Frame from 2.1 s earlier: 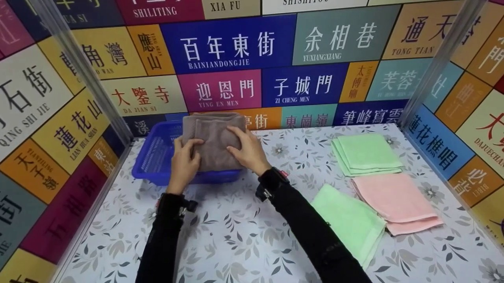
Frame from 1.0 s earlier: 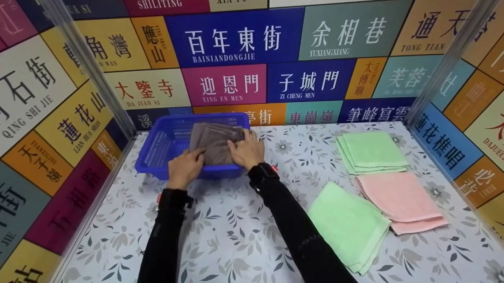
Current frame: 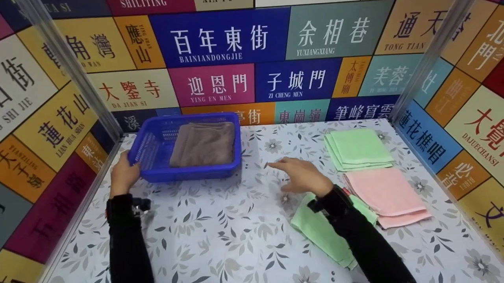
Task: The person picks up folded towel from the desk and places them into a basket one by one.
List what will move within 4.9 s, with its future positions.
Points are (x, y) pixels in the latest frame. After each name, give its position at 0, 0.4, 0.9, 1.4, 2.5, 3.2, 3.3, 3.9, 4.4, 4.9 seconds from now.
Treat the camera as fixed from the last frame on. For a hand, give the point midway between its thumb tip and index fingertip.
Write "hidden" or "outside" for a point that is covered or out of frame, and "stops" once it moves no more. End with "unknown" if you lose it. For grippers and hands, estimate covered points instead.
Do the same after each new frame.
blue plastic basket: (186, 147) (205, 146) (232, 143) (247, 142) (269, 139) stops
green folded towel: (329, 226) (332, 223) (319, 216) (314, 215) (305, 214) (279, 206) (279, 206) (276, 207) (263, 180) (241, 142)
left hand: (139, 152) (159, 153) (187, 150) (203, 147) (216, 150) (267, 191) (268, 195) (265, 197) (251, 169) (230, 137)
right hand: (279, 173) (324, 188) (319, 186) (317, 186) (319, 184) (297, 180) (295, 181) (292, 198) (282, 179) (262, 139)

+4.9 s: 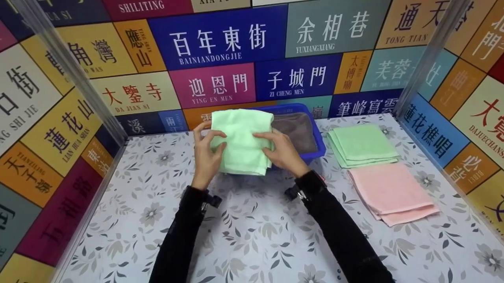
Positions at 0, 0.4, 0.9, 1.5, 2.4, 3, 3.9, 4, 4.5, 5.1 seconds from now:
green folded towel: (242, 141) (233, 135) (237, 141) stops
pink folded towel: (393, 193) (393, 193) (393, 193) (393, 193) (393, 193) (393, 193) (359, 194) (350, 194) (310, 196) (297, 199)
left hand: (231, 137) (225, 137) (233, 145) (235, 148) (239, 144) (240, 144) (242, 145) (241, 145) (241, 143) (264, 171)
right hand: (263, 138) (251, 134) (256, 146) (261, 151) (271, 132) (384, 151) (369, 177) (359, 178) (324, 178) (314, 180)

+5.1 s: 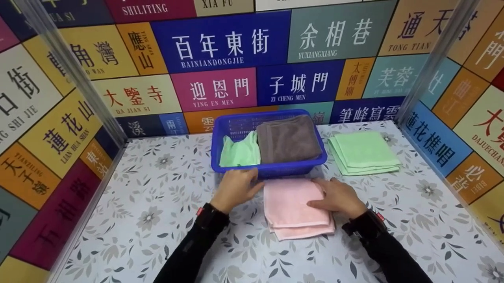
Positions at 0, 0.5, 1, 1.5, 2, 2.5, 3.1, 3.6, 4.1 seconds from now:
pink folded towel: (297, 207) (297, 208) (296, 210) (294, 194) (264, 158) (241, 140) (243, 147) stops
left hand: (264, 177) (288, 204) (289, 206) (284, 191) (256, 161) (234, 142) (237, 152) (242, 161) (244, 158)
right hand: (314, 187) (309, 190) (306, 191) (307, 181) (279, 154) (258, 141) (259, 152) (259, 147) (315, 115)

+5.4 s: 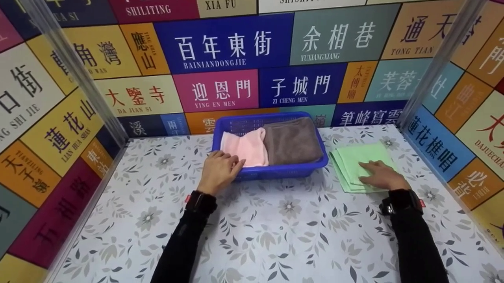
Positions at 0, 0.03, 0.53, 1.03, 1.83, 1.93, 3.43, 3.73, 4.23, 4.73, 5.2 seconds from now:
green folded towel: (363, 167) (363, 168) (367, 190) (369, 191) (330, 201) (329, 204) (290, 210) (290, 210) (290, 201) (262, 143) (247, 138)
left hand: (245, 160) (245, 160) (244, 161) (245, 160) (245, 160) (245, 160) (287, 202) (287, 208) (286, 199) (253, 145) (236, 139)
right hand: (364, 167) (364, 168) (365, 190) (379, 181) (338, 197) (336, 200) (303, 196) (303, 198) (305, 190) (280, 139) (269, 132)

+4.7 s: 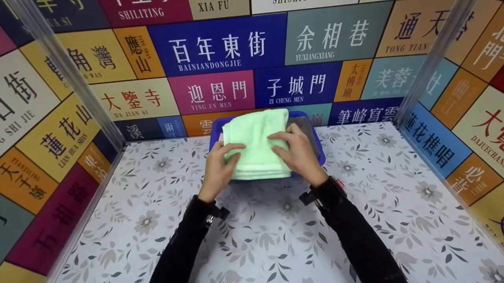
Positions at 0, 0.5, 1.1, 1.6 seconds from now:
green folded towel: (257, 145) (243, 140) (242, 147) (242, 148)
left hand: (249, 146) (232, 140) (232, 151) (234, 152)
right hand: (276, 139) (266, 133) (264, 147) (263, 150)

